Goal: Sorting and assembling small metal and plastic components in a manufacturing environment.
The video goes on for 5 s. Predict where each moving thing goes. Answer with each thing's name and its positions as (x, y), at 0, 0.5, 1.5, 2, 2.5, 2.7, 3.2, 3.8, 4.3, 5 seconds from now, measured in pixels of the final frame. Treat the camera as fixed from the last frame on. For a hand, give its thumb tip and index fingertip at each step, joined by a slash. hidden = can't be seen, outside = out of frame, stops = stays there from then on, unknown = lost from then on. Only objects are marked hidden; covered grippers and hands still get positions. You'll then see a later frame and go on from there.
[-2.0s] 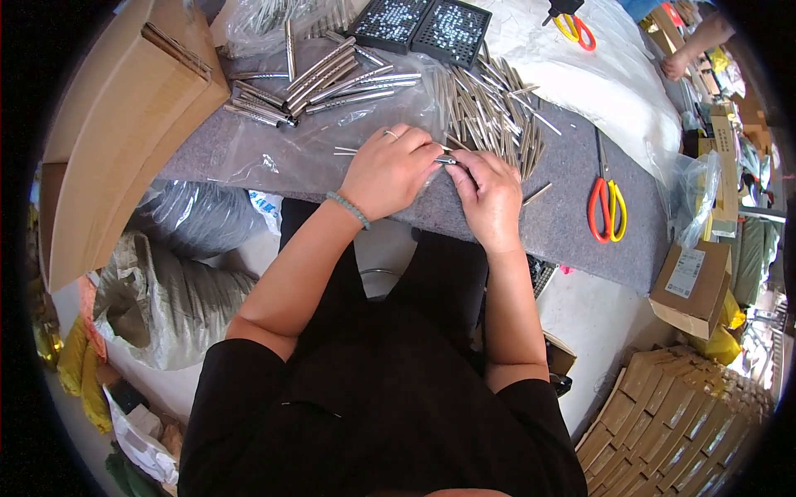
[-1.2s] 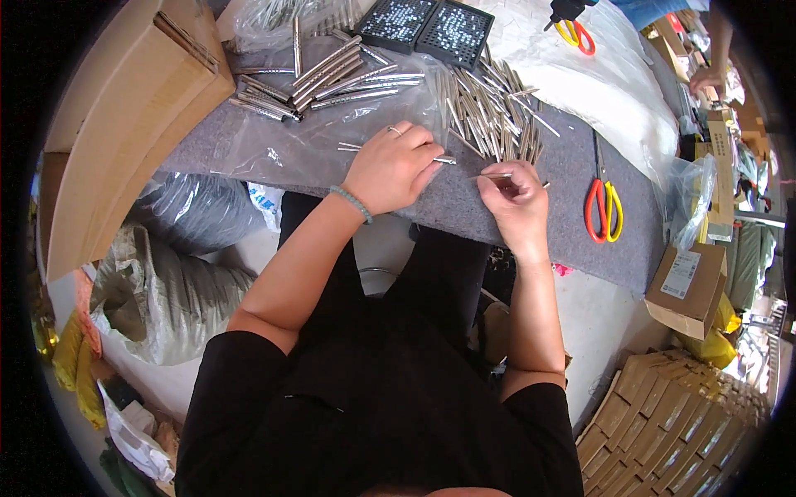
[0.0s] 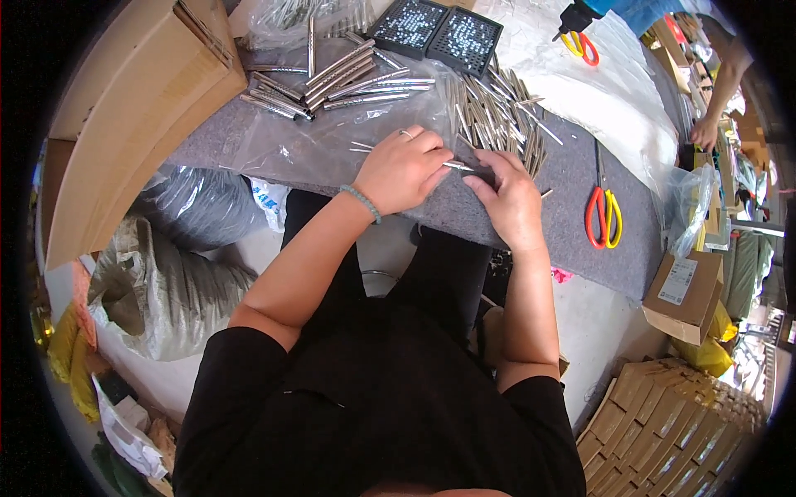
blue electric screwdriver: (585, 12) (585, 12) outside (673, 2) (673, 2) (673, 2) (673, 2) outside (633, 6) outside
black double screw tray: (435, 34) (435, 34) (435, 34) (424, 31) (458, 40) (486, 54) (497, 65) stops
right hand: (473, 181)/(480, 161) (586, 65)/(630, 59) outside (446, 17)/(466, 24) (450, 55)/(470, 55) (480, 71)/(501, 71) outside outside outside outside

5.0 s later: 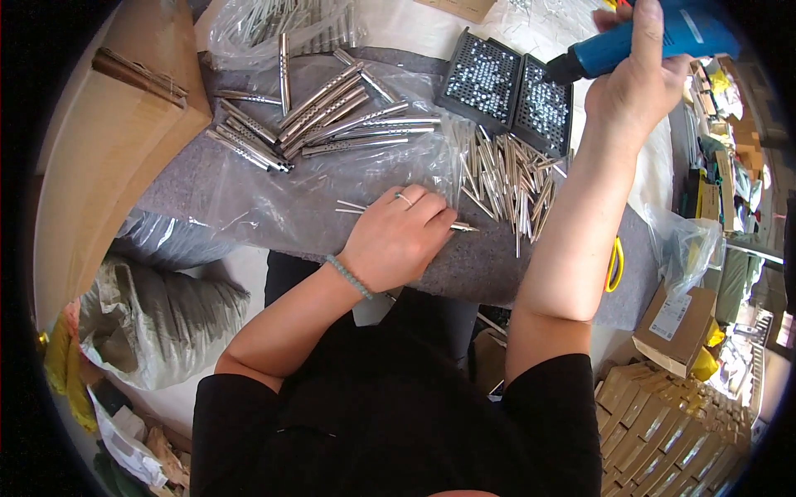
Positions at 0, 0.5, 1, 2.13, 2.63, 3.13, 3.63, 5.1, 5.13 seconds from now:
blue electric screwdriver: (641, 43) (617, 36) (599, 37) (654, 122) (601, 240) (591, 222) (584, 229) (592, 224) (592, 223)
right hand: (658, 2)/(645, 1) outside/(598, 15) (588, 2)/(576, 22) (691, 77)/(651, 74) (596, 194)/(557, 194) (583, 180)/(561, 182) (559, 200)/(544, 185) (608, 188)/(557, 183) (609, 186)/(558, 182)

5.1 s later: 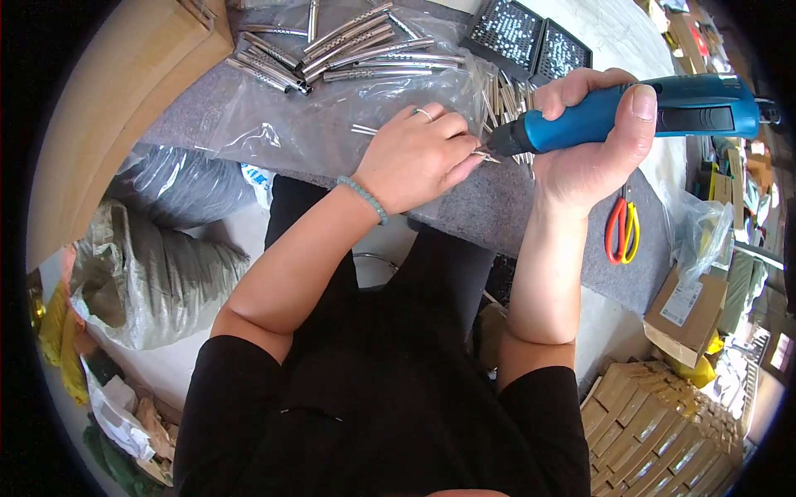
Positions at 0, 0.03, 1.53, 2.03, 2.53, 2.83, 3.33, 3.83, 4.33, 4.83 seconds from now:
blue electric screwdriver: (628, 114) (628, 114) (628, 114) (625, 108) (623, 105) (625, 104) (626, 111) (667, 107) (745, 126) (707, 62)
left hand: (472, 164)/(462, 151) (472, 164)/(462, 151) (466, 163)/(467, 148) (466, 164)/(468, 149) (463, 166)/(467, 151) (465, 165)/(469, 150) (463, 167)/(467, 152) (477, 164)/(485, 148) (483, 167)/(483, 161) (472, 168)/(475, 150)
right hand: (637, 90)/(587, 91) (638, 89)/(588, 91) (609, 90)/(588, 86) (600, 96)/(572, 75) (611, 108)/(565, 80) (609, 106)/(561, 81) (605, 130)/(550, 90) (669, 95)/(626, 88) unknown

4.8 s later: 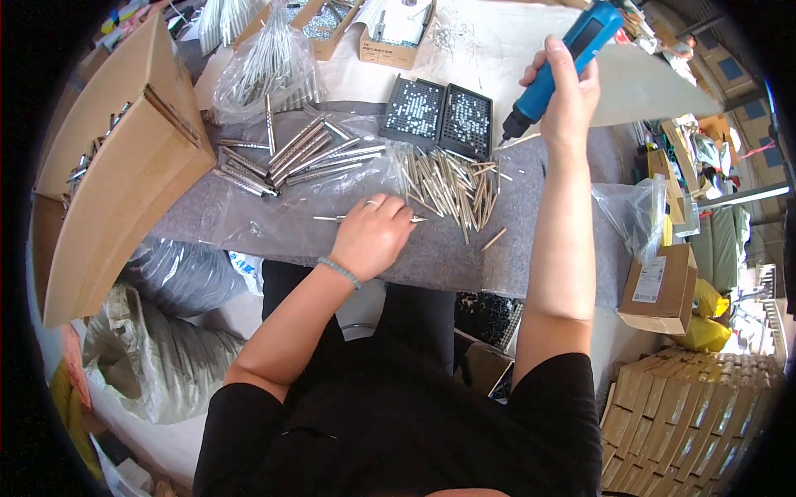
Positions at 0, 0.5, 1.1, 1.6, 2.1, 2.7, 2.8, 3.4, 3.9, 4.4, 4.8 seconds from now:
blue electric screwdriver: (562, 68) (531, 73) (524, 78) (526, 79) (539, 84) (489, 141) (488, 142) (481, 141) (476, 137) (466, 129) (534, 25)
two-pronged metal rod assembly: (371, 219) (369, 222) (370, 224) (370, 222) (371, 206) (367, 213) (368, 213) (367, 214) (368, 215) (367, 212) (346, 209)
left hand: (409, 229)/(408, 215) (401, 232)/(406, 216) (399, 235)/(404, 217) (401, 233)/(404, 217) (400, 221)/(405, 208) (399, 221)/(401, 208) (399, 222)/(401, 209) (399, 222)/(401, 208) (398, 224)/(401, 210) (399, 221)/(402, 207) (362, 221)/(369, 209)
right hand: (553, 42)/(551, 51) (515, 54)/(518, 68) (504, 61)/(511, 72) (509, 64)/(510, 76) (547, 53)/(527, 59) (473, 124)/(468, 128) (472, 125)/(467, 128) (462, 128)/(461, 128) (456, 130)/(454, 126) (461, 125)/(440, 118) outside

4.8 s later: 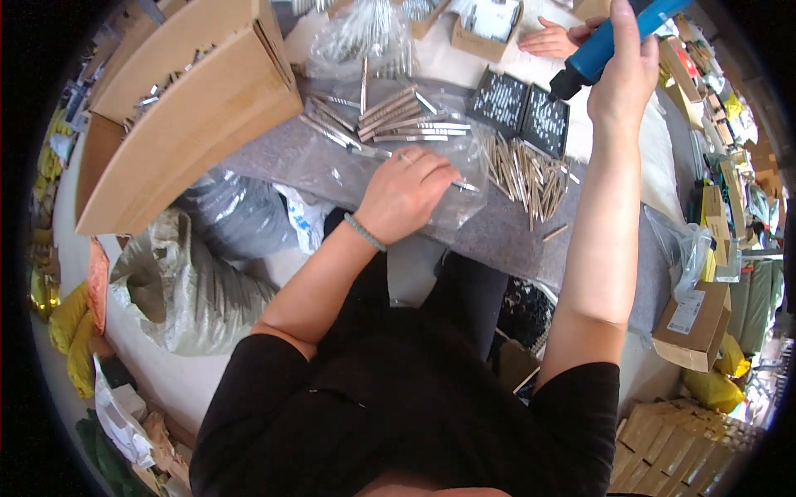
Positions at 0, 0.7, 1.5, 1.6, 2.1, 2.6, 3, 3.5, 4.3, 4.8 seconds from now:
blue electric screwdriver: (616, 40) (618, 72) stops
two-pronged metal rod assembly: (429, 171) (453, 218) (421, 227) (436, 227) (482, 198) (426, 182) (435, 192) (426, 181) (433, 179) (446, 191)
perforated metal tube: (364, 84) (364, 84) (364, 84) (364, 84) (379, 85) (421, 173) (434, 194) (423, 184) (432, 183) (447, 198)
bunch of black plastic clips: hidden hidden hidden hidden hidden hidden hidden (528, 380) (543, 393) (579, 409)
left hand: (441, 186)/(451, 176) (434, 218)/(445, 201) (398, 188)/(412, 180) (422, 196)/(436, 188) (380, 98)/(366, 98) (430, 172)/(441, 161) (435, 154)/(452, 171) (424, 141)/(444, 156) (434, 140)/(452, 154) (445, 157)/(462, 174)
right hand: (620, 6)/(608, 15) (460, 231)/(470, 219) (430, 264)/(430, 247) (436, 253)/(432, 242) (477, 223)/(472, 208) (427, 205)/(435, 182) (508, 307)/(522, 301) (519, 371)/(544, 376) (552, 390)/(550, 388) (588, 414)/(589, 403)

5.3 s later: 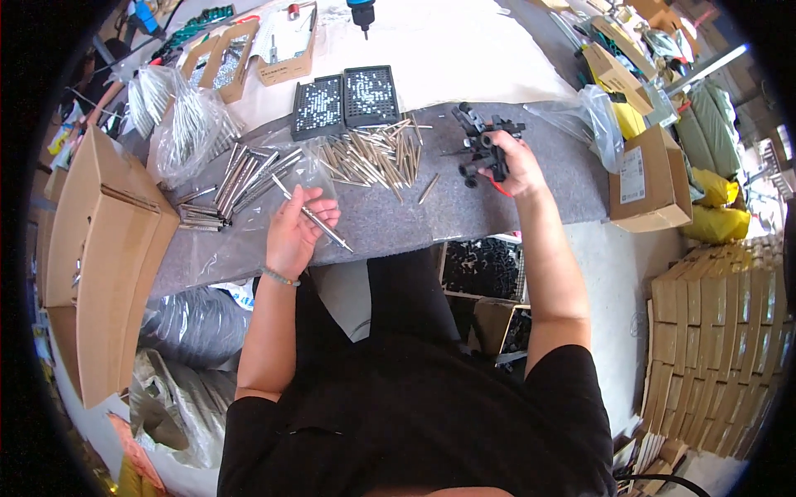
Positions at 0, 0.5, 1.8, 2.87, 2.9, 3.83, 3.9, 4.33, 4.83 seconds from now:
two-pronged metal rod assembly: (313, 215) (312, 214) (542, 187) (347, 259) (350, 260) (355, 240) (355, 240) (360, 245) (346, 241)
perforated metal tube: (318, 221) (317, 220) (541, 192) hidden hidden hidden hidden hidden hidden
black plastic clip: hidden hidden (464, 119) (269, 240) (269, 239) (275, 235) (275, 235) (289, 238) (275, 234)
left hand: (293, 189)/(320, 193) (295, 188)/(321, 193) (459, 137)/(449, 137) (260, 246)/(269, 233) (260, 246)/(270, 232) (269, 239)/(276, 238) (270, 237)/(276, 238) (301, 246)/(303, 221) (299, 246)/(303, 226)
right hand: (490, 136)/(481, 133) (485, 136)/(497, 114) (523, 192)/(525, 182) (350, 266)/(347, 255) (350, 268)/(348, 258) (358, 248)/(359, 237) (359, 246)/(360, 235) (354, 250)/(347, 237) (342, 248)/(341, 241)

